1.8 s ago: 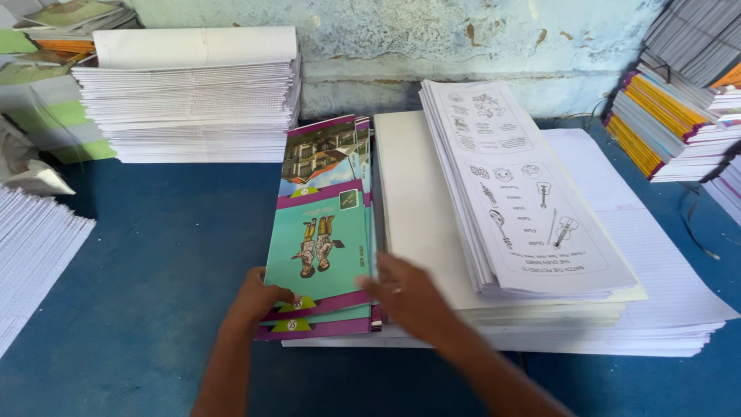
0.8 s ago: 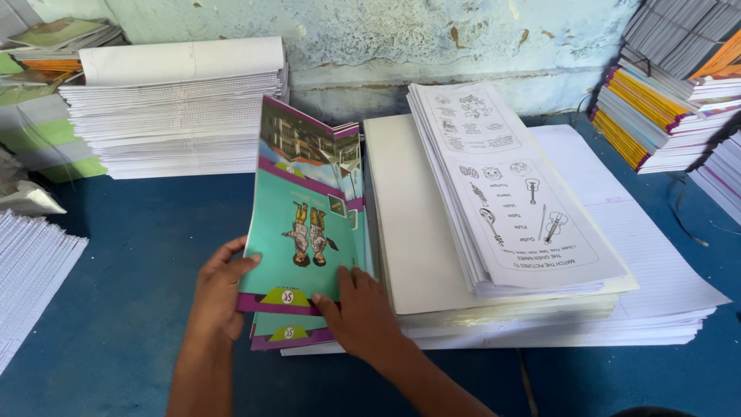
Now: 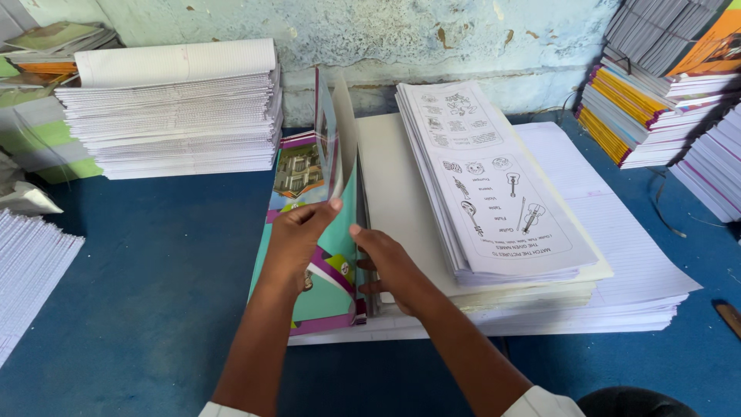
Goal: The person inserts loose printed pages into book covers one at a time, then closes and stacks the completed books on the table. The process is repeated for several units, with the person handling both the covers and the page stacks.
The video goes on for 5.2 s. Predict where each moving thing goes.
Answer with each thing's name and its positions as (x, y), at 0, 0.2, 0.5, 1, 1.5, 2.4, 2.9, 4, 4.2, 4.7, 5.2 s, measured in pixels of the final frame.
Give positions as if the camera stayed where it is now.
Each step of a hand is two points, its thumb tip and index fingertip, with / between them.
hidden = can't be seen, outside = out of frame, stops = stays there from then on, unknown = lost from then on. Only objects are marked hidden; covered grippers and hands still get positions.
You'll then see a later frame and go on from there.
teal and purple book cover: (336, 191) (343, 192) (348, 192) (361, 200) (356, 210) (351, 224) (350, 225) (349, 226) (348, 225) (347, 226) (341, 225)
bundle of printed pages: (486, 177) (486, 177) (486, 177) (486, 177) (486, 177) (493, 174) (483, 178) (462, 183) (461, 182) (462, 179) (446, 173)
left hand: (335, 203)/(339, 215) (344, 197)/(350, 211) (349, 200)/(352, 207) (371, 233)/(364, 211) (332, 263)/(331, 261) (303, 257)/(304, 255) (302, 259)/(306, 255) (308, 260)/(304, 253) (307, 261)/(304, 254) (306, 261)/(301, 255) (295, 261)/(299, 252)
right hand: (355, 230)/(357, 237) (359, 220)/(361, 231) (365, 213)/(367, 222) (386, 242)/(377, 238) (387, 249)/(380, 249) (468, 241)/(481, 236) (474, 204)/(504, 205) (480, 223)/(505, 220) (480, 223)/(501, 218) (485, 209)/(492, 210) (475, 189)/(475, 181)

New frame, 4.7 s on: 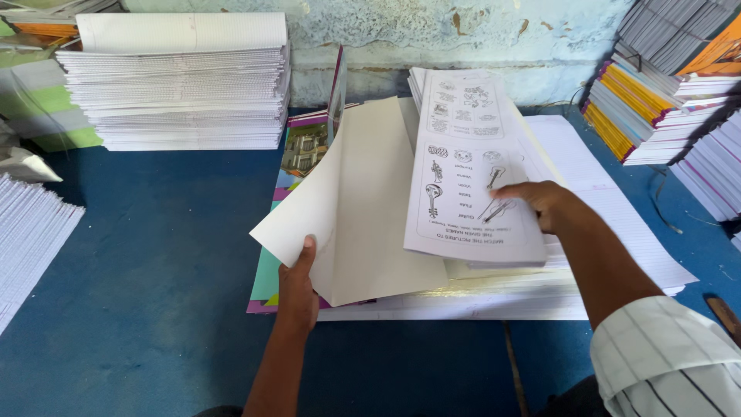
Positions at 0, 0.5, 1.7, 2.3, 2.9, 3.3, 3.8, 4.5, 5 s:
teal and purple book cover: (354, 206) (348, 205) (305, 218) (339, 175) (369, 188) (374, 186) (368, 185) (362, 183) (409, 204)
bundle of printed pages: (470, 166) (456, 158) (372, 194) (381, 199) hidden hidden hidden hidden hidden
left hand: (313, 239)/(306, 234) (302, 238)/(305, 230) (299, 243)/(303, 231) (338, 256)/(342, 241) (358, 261)/(360, 263) (349, 267)/(347, 254) (347, 266)/(345, 255) (323, 194)/(324, 188) (368, 228)/(369, 214)
right hand: (493, 196)/(499, 198) (484, 175)/(484, 167) (392, 204)/(391, 194) (392, 205)/(391, 195) (393, 195)/(397, 203) (398, 207)/(420, 203) (391, 189)/(393, 183) (426, 235)/(420, 216) (447, 240)/(452, 212)

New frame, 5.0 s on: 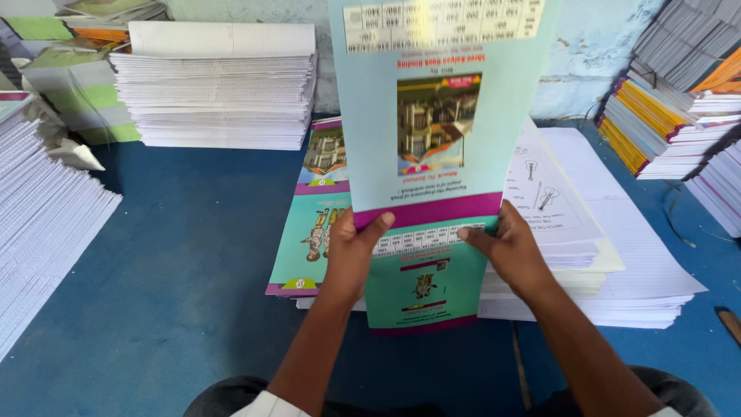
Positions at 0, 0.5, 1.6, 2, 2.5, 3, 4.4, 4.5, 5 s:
teal and purple book cover: (428, 197) (455, 207) (449, 202) (423, 201) (315, 169) (215, 177) (210, 253) (210, 252) (203, 252)
left hand: (390, 216)/(392, 204) (402, 242)/(399, 227) (398, 278)/(395, 260) (382, 257)/(383, 235) (285, 208)/(285, 187) (176, 208)/(175, 185) (176, 277)/(170, 261) (178, 272)/(175, 255) (184, 270)/(182, 259)
right hand: (462, 232)/(468, 207) (470, 254)/(485, 224) (472, 272)/(474, 247) (464, 258)/(469, 233) (362, 209)/(364, 188) (256, 234)/(264, 200) (229, 284)/(238, 268) (232, 287)/(243, 269) (207, 288)/(240, 261)

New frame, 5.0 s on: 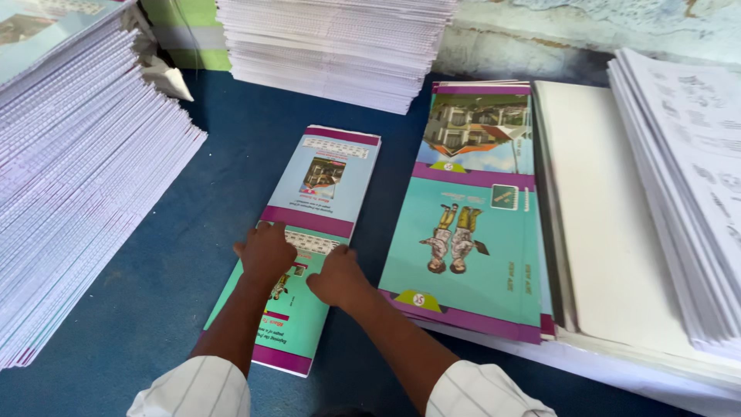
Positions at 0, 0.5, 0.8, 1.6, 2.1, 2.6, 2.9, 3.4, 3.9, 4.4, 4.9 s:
teal and purple book cover: (469, 197) (469, 197) (469, 197) (479, 206) (490, 215) (508, 201) (549, 186) (613, 197) (630, 203) (578, 212) (529, 201)
left hand: (284, 249)/(281, 234) (375, 240)/(367, 225) (388, 244)/(383, 238) (405, 271)/(399, 264) (453, 281)/(452, 261) (500, 260)/(507, 264) (601, 252)/(595, 254) (674, 284)/(635, 286) (703, 258)/(668, 289) (556, 249)/(558, 276) (519, 277)/(478, 252)
right hand: (310, 279)/(345, 251) (379, 270)/(375, 256) (435, 286)/(450, 266) (452, 324)/(474, 293) (498, 273)/(485, 273) (562, 236)/(531, 253) (636, 225)/(583, 228) (729, 222)/(679, 230) outside (709, 275)/(695, 271) (641, 296)/(651, 263)

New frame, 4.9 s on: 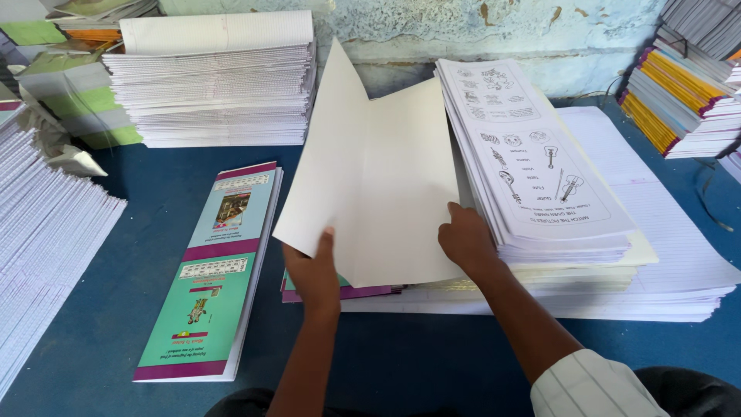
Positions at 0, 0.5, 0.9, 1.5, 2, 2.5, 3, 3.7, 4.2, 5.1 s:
teal and purple book cover: (370, 183) (366, 185) (369, 185) (364, 187) (365, 188) (367, 188) (368, 186) (367, 187) (368, 186) (356, 193)
bundle of printed pages: (523, 147) (523, 147) (523, 147) (520, 149) (516, 149) (513, 153) (501, 158) (500, 159) (501, 156) (444, 173)
left hand: (328, 228)/(309, 222) (317, 243)/(319, 242) (322, 241)/(321, 238) (323, 240)/(322, 234) (326, 241)/(323, 235) (329, 241)/(329, 235) (330, 241)/(328, 236) (330, 242)/(330, 238) (330, 243)/(330, 239) (332, 238)/(327, 232)
right hand: (447, 226)/(453, 203) (447, 230)/(460, 207) (430, 240)/(454, 223) (491, 209)/(509, 201) (494, 205)/(507, 200) (521, 200)/(559, 200) (527, 209)/(562, 207) (528, 198)/(548, 196) (540, 174)/(541, 186) (478, 186)/(478, 180)

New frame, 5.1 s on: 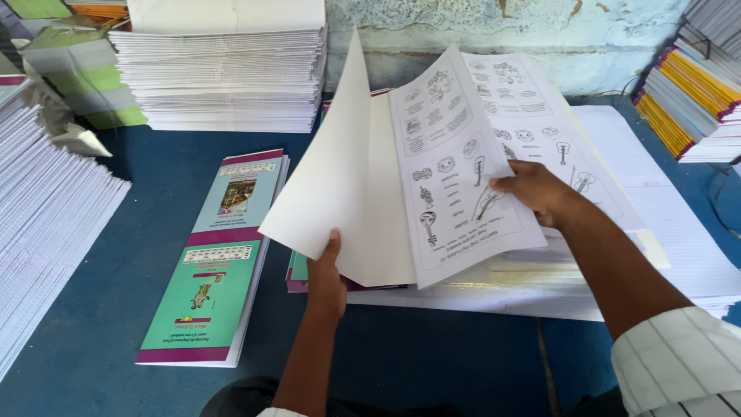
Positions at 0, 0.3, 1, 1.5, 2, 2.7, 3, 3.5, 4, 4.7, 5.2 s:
teal and purple book cover: (365, 185) (347, 188) (346, 194) (406, 173) (411, 177) (410, 183) (406, 185) (401, 187) (400, 184) (421, 177) (459, 187)
bundle of printed pages: (454, 168) (424, 172) (415, 177) hidden hidden hidden hidden hidden hidden hidden hidden
left hand: (339, 231)/(333, 224) (343, 233)/(338, 226) (354, 234)/(352, 234) (358, 235)/(391, 245) (384, 243)/(394, 256) (372, 235)/(354, 224) (368, 228)/(363, 223) (371, 240)/(372, 233) (371, 235)/(377, 227) (379, 212)/(380, 204) (402, 256)/(402, 241)
right hand: (491, 183)/(490, 176) (454, 183)/(452, 174) (443, 190)/(442, 181) (442, 180)/(439, 184) (439, 188)/(452, 198) (445, 204)/(464, 208) (448, 206)/(465, 209) (435, 186)/(445, 193) (434, 184)/(428, 174) (473, 238)/(465, 207) (490, 242)/(495, 215)

